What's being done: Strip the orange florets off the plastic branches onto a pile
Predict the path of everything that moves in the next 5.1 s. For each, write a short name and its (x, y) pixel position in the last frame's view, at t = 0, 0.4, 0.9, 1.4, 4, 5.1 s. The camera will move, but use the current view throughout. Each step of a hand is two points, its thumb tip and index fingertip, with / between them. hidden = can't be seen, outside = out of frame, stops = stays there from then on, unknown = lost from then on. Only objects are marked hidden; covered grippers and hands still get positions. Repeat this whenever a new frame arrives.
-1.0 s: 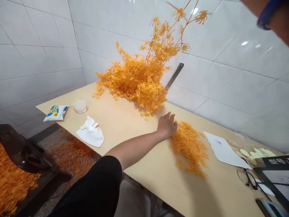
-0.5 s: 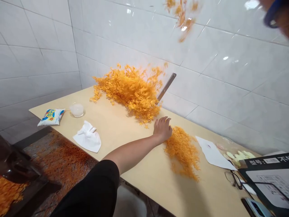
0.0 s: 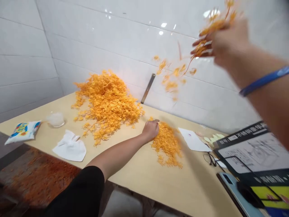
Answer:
orange plastic branch with florets: (199, 45) (193, 125) (172, 139) (169, 140) outside (206, 151)
left hand: (157, 125)/(160, 120) (175, 141)/(175, 126) (175, 139)/(179, 123) (174, 135)/(180, 129) outside (177, 144)/(175, 140)
right hand: (211, 32)/(203, 32) (192, 123)/(192, 120) (179, 138)/(178, 134) (174, 138)/(171, 133) outside (192, 149)/(186, 151)

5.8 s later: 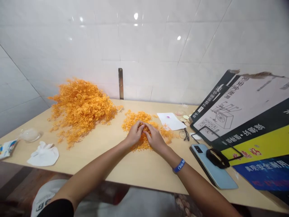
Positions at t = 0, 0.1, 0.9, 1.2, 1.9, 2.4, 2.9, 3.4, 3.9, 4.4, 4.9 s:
left hand: (143, 126)/(144, 128) (143, 126)/(143, 130) (136, 122)/(138, 120) (141, 125)/(143, 124) (142, 128)/(143, 127) (148, 133)/(148, 123) (146, 130)/(153, 127) (146, 126)/(153, 130) (142, 123)/(143, 118) (139, 129)/(142, 120) (147, 132)/(145, 122)
right hand: (145, 131)/(141, 124) (145, 133)/(141, 129) (147, 134)/(144, 126) (151, 135)/(146, 121) (145, 131)/(143, 127) (151, 130)/(150, 127) (144, 134)/(147, 137) (146, 136)/(149, 145) (154, 127)/(153, 134) (154, 126)/(153, 131) (150, 129)/(148, 131)

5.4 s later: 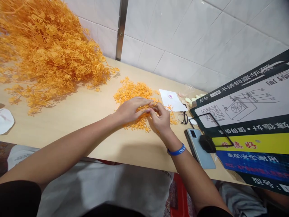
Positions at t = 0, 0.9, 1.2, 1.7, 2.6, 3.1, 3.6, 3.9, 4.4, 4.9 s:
orange plastic branch with florets: (159, 112) (161, 112) (164, 110) (163, 110) (174, 103) (158, 110) (150, 109) (150, 111) (149, 111) (150, 117)
left hand: (148, 109)/(154, 103) (142, 98)/(142, 85) (138, 95)/(143, 92) (138, 99)/(143, 96) (143, 101)/(146, 98) (145, 105)/(147, 105) (148, 104)/(148, 109) (148, 101)/(143, 106) (149, 99)/(147, 106) (138, 97)/(139, 99)
right hand: (148, 108)/(149, 111) (156, 106)/(155, 112) (161, 102)/(162, 108) (159, 104)/(161, 100) (179, 106)/(184, 90) (161, 112)/(159, 96) (150, 108)/(148, 103) (153, 107)/(150, 108) (150, 108)/(149, 106) (154, 111)/(151, 115)

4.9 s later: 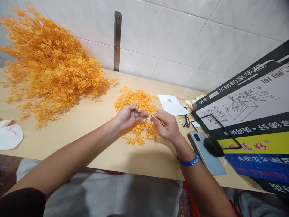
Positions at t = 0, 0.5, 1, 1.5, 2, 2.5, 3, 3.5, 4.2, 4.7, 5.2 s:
orange plastic branch with florets: (149, 124) (169, 109) (167, 110) (147, 119) (150, 117) (152, 111) (149, 111) (151, 110) (144, 115) (145, 122) (141, 123)
left hand: (137, 104)/(137, 107) (135, 102)/(137, 95) (153, 114)/(152, 101) (142, 105)/(140, 111) (109, 75)/(110, 87) (126, 104)/(135, 98) (136, 106)/(142, 98) (142, 111)/(146, 99) (149, 109)/(159, 106) (151, 108)/(157, 114) (146, 105)/(152, 112)
right hand: (152, 117)/(150, 121) (186, 101)/(182, 98) (179, 104)/(181, 99) (142, 123)/(145, 118) (155, 113)/(160, 121) (161, 109)/(160, 110) (158, 109)/(155, 112) (156, 108)/(155, 111) (146, 119)/(147, 117) (142, 121)/(141, 124) (140, 126)/(147, 134)

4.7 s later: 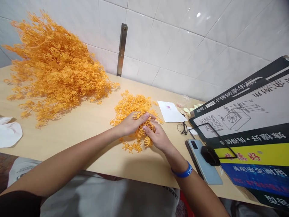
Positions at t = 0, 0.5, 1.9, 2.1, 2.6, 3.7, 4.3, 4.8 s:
orange plastic branch with florets: (145, 127) (141, 128) (148, 118) (146, 124) (145, 122) (141, 127) (134, 143) (144, 125)
left hand: (152, 114)/(156, 120) (147, 110)/(151, 117) (143, 103)/(147, 106) (148, 110)/(150, 109) (143, 102)/(151, 110) (136, 95)/(144, 100) (135, 99)/(148, 103) (135, 99)/(134, 93)
right hand: (142, 125)/(141, 129) (140, 130)/(146, 138) (150, 118)/(150, 126) (147, 121)/(148, 129) (145, 125)/(146, 134) (144, 127)/(143, 135) (136, 139)/(139, 146) (148, 124)/(152, 134)

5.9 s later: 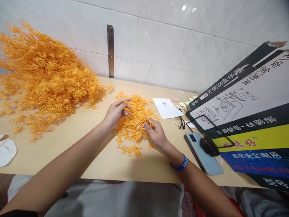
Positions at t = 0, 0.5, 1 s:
orange plastic branch with florets: (140, 122) (147, 123) (147, 126)
left hand: (127, 103)/(130, 101) (143, 113)/(146, 111) (140, 111)/(139, 118)
right hand: (143, 122)/(146, 130) (149, 116)/(144, 121) (152, 120)/(152, 129)

